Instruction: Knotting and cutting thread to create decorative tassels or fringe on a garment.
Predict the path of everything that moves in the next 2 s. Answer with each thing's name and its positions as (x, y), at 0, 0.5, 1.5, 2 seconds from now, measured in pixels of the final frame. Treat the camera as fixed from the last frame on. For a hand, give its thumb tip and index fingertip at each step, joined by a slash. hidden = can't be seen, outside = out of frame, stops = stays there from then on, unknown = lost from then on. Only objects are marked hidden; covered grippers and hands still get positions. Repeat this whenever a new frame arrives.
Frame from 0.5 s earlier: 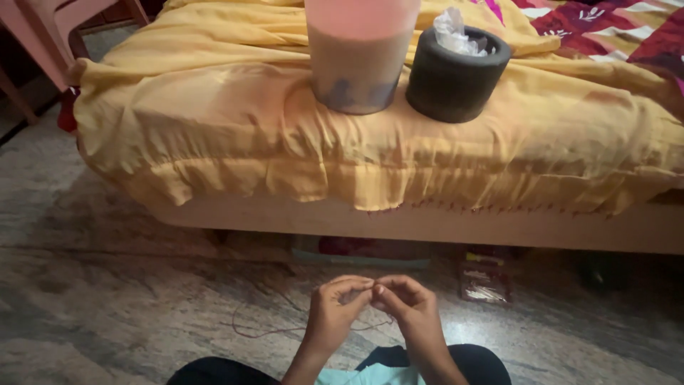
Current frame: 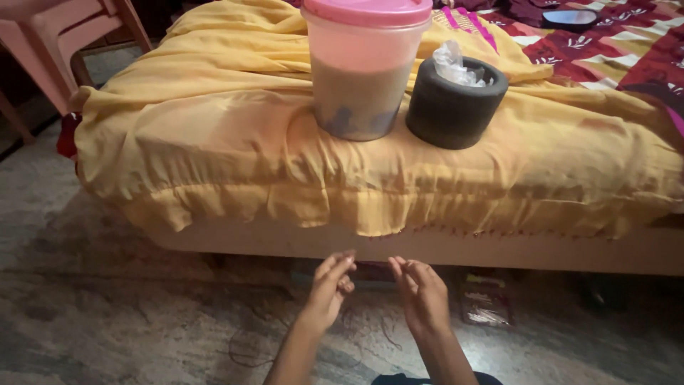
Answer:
dark red thread: (370, 261) (347, 316) (351, 273) (351, 276)
left hand: (349, 260)/(352, 257) (350, 243)/(346, 249) stops
right hand: (408, 265)/(405, 263) (367, 266)/(367, 261) (364, 257)/(361, 251) (362, 256)/(358, 249)

